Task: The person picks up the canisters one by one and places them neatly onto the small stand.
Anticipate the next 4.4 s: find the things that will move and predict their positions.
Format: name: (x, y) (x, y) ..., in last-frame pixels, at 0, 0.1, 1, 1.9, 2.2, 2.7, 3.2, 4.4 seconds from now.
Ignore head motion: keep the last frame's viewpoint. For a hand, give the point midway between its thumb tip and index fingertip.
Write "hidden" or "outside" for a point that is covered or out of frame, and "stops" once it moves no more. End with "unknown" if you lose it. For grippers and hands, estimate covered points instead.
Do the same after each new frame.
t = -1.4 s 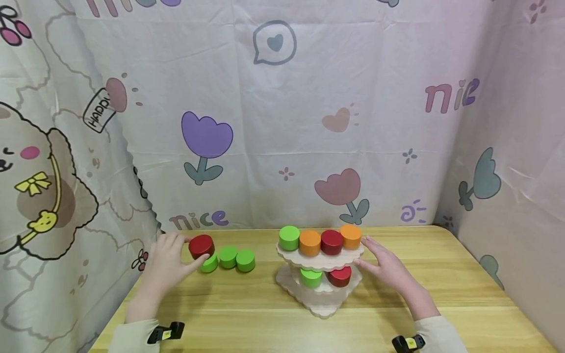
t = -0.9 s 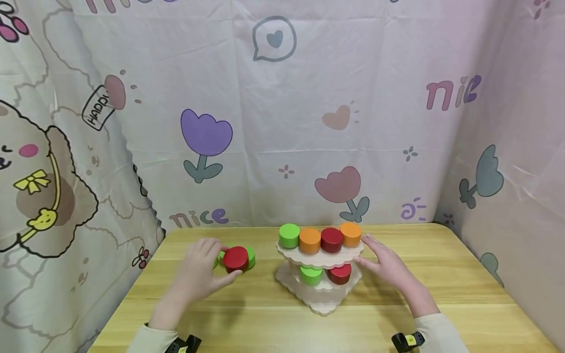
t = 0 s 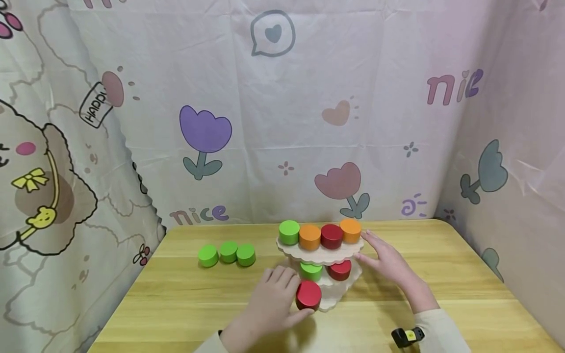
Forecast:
red round canister: (308, 295) (314, 298) (333, 305) (331, 302) (329, 300) (338, 295) (345, 291) (351, 279)
left hand: (302, 300) (307, 302) (325, 312) (322, 311) (321, 310) (324, 305) (335, 306) (344, 305)

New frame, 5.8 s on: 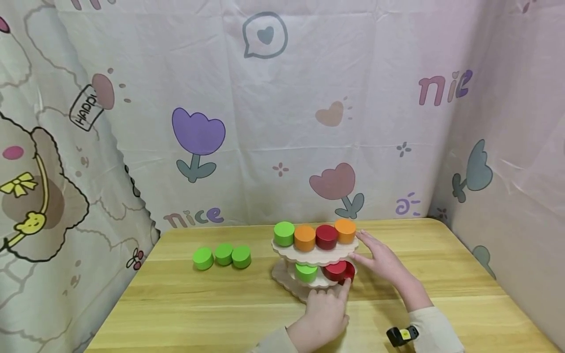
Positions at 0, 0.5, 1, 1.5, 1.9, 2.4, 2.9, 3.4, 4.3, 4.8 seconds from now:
green round canister: (241, 256) (241, 256) (241, 256) (241, 256) (241, 256) (241, 256) (244, 257) (246, 261) (248, 263) (248, 268)
left hand: (346, 304) (343, 314) (310, 319) (281, 299) (261, 282) (246, 262) (240, 260) (240, 263) (243, 264) (244, 270)

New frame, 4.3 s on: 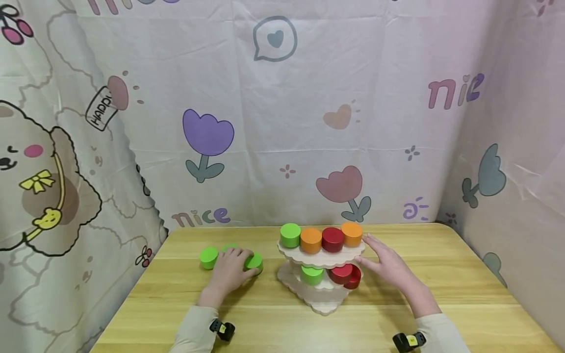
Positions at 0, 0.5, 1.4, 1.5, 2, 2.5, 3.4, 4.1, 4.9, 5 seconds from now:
green round canister: (254, 263) (254, 267) (275, 280) (280, 283) (301, 297) (322, 306) (329, 304) (337, 299) stops
left hand: (249, 265) (250, 270) (270, 287) (275, 291) (298, 305) (317, 315) (324, 314) (327, 310) (329, 320) (329, 319)

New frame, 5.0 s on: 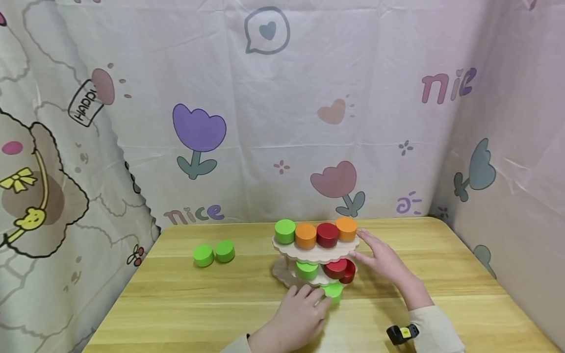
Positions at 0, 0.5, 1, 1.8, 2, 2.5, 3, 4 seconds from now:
left hand: (325, 315) (330, 317) (328, 318) (314, 313) (302, 308) (275, 292) (251, 270) (203, 257)

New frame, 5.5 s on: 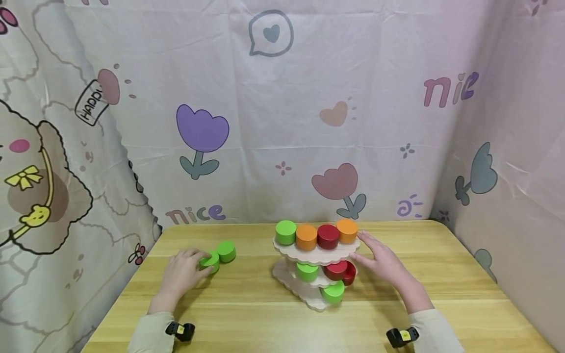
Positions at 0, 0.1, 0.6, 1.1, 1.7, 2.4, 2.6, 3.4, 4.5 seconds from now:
green round canister: (210, 261) (211, 262) (221, 257) (241, 259) (268, 272) (292, 293) (297, 296) (307, 297) (312, 294)
left hand: (204, 264) (205, 265) (216, 263) (234, 265) (261, 281) (287, 303) (292, 307) (303, 308) (302, 301)

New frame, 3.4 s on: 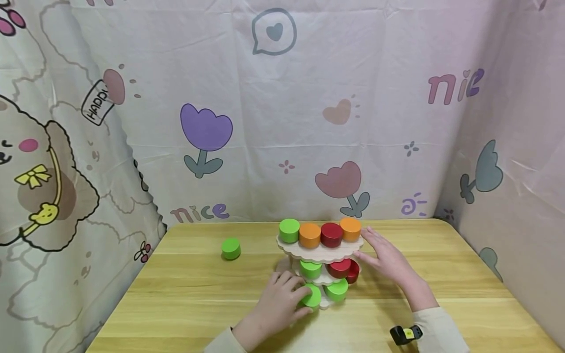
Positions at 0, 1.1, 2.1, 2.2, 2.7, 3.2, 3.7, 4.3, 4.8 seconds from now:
left hand: (307, 306) (306, 299) (304, 294) (303, 293) (284, 283) (258, 267) (240, 252) (226, 240) (225, 240)

